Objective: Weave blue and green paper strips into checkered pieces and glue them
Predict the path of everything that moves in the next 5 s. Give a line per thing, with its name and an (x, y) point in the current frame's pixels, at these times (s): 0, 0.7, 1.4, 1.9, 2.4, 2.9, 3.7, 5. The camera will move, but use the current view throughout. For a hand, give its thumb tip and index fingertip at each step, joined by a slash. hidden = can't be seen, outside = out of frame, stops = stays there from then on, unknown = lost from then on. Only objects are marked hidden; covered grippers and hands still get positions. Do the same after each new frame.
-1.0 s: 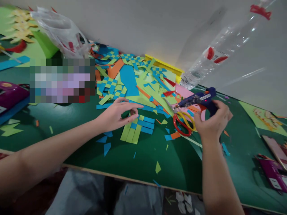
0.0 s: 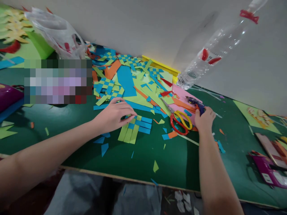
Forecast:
red and yellow handled scissors: (175, 116) (176, 114) (163, 122) (163, 122) (164, 120) (161, 122) (160, 122) (173, 116)
left hand: (134, 116)/(135, 117) (132, 115)/(134, 115) (135, 133)/(138, 117) (134, 135)/(138, 118) (134, 119)/(135, 114) (129, 117)/(131, 111) (128, 118)/(127, 109) (131, 123)/(132, 115)
right hand: (197, 110)/(203, 108) (178, 120)/(183, 117) (166, 119)/(170, 118) (164, 120)/(170, 119) (167, 118)/(171, 117) (163, 121)/(167, 121) (162, 120)/(167, 120) (179, 117)/(182, 118)

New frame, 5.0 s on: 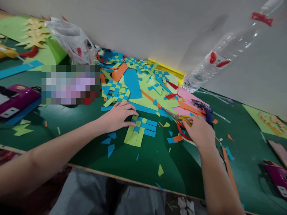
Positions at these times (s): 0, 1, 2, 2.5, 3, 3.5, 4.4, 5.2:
blue and green woven paper piece: (139, 129) (142, 132) (154, 130) (154, 128) (149, 129) (139, 128) (144, 127) (144, 126)
left hand: (137, 125)/(137, 117) (137, 131)/(137, 122) (139, 122)/(140, 120) (139, 143)/(147, 138) (139, 143)/(146, 137) (136, 139)/(136, 130) (138, 135)/(139, 138) (139, 128)/(139, 117)
right hand: (185, 121)/(188, 121) (183, 116)/(181, 116) (188, 115)/(192, 107) (177, 120)/(173, 117) (166, 129)/(165, 128) (165, 130)/(165, 128) (162, 133)/(160, 126) (157, 136)/(157, 123)

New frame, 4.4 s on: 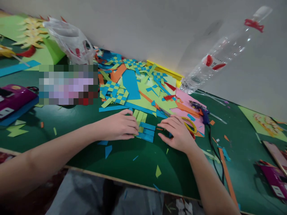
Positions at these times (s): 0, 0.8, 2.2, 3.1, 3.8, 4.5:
blue and green woven paper piece: (142, 127) (142, 127) (141, 118) stops
left hand: (135, 136)/(137, 138) (136, 129)/(137, 118) (133, 116)/(134, 100) (137, 131)/(140, 131) (137, 133)/(145, 127) (141, 130)/(142, 126)
right hand: (160, 133)/(158, 127) (154, 137)/(155, 124) (153, 139)/(151, 125) (152, 141)/(150, 130) (151, 141)/(149, 131) (153, 139)/(151, 131)

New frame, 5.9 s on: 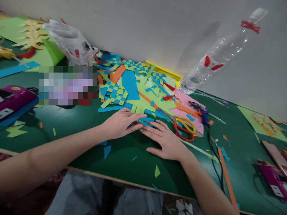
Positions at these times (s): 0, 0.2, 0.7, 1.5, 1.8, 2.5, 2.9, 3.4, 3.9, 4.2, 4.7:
blue hot glue gun: (200, 110) (200, 110) (200, 110) (200, 110) (200, 110) (204, 113) (209, 107) (180, 108) (165, 114) (163, 114) (161, 116)
left hand: (141, 125)/(146, 116) (140, 124)/(145, 118) (139, 123)/(142, 118) (138, 121)/(141, 119) (138, 121)/(141, 118) (137, 122)/(140, 120) (138, 120)/(140, 119) stops
right hand: (147, 149)/(140, 130) (147, 150)/(140, 131) (148, 149)/(143, 129) (213, 118)/(214, 115) (205, 119)/(206, 118) (206, 121)/(207, 121) (205, 117)/(212, 115) (179, 118)/(187, 110) (170, 123)/(174, 113) (169, 124)/(171, 113) (168, 125)/(169, 114)

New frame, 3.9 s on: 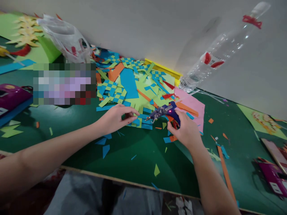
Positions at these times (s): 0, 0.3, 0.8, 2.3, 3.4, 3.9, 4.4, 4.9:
blue hot glue gun: (165, 112) (163, 112) (160, 113) (160, 114) (164, 114) (186, 108) (212, 102) (208, 108)
right hand: (169, 122)/(174, 111) (168, 122)/(171, 112) (168, 123)/(169, 112) (169, 123)/(169, 112) (171, 123)/(172, 111) (187, 119)/(194, 107) (205, 114)/(219, 105) (201, 114)/(213, 114)

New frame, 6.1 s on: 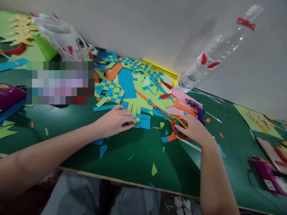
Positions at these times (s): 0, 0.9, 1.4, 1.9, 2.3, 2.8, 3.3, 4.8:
red and yellow handled scissors: (174, 120) (172, 117) (167, 122) (167, 124) (167, 123) (163, 126) (167, 127) (170, 127)
right hand: (176, 124)/(176, 119) (174, 124)/(176, 115) (170, 126)/(171, 119) (171, 128)/(171, 121) (171, 127)/(171, 120) (167, 129)/(167, 124) (172, 131)/(170, 125) (174, 131)/(175, 125)

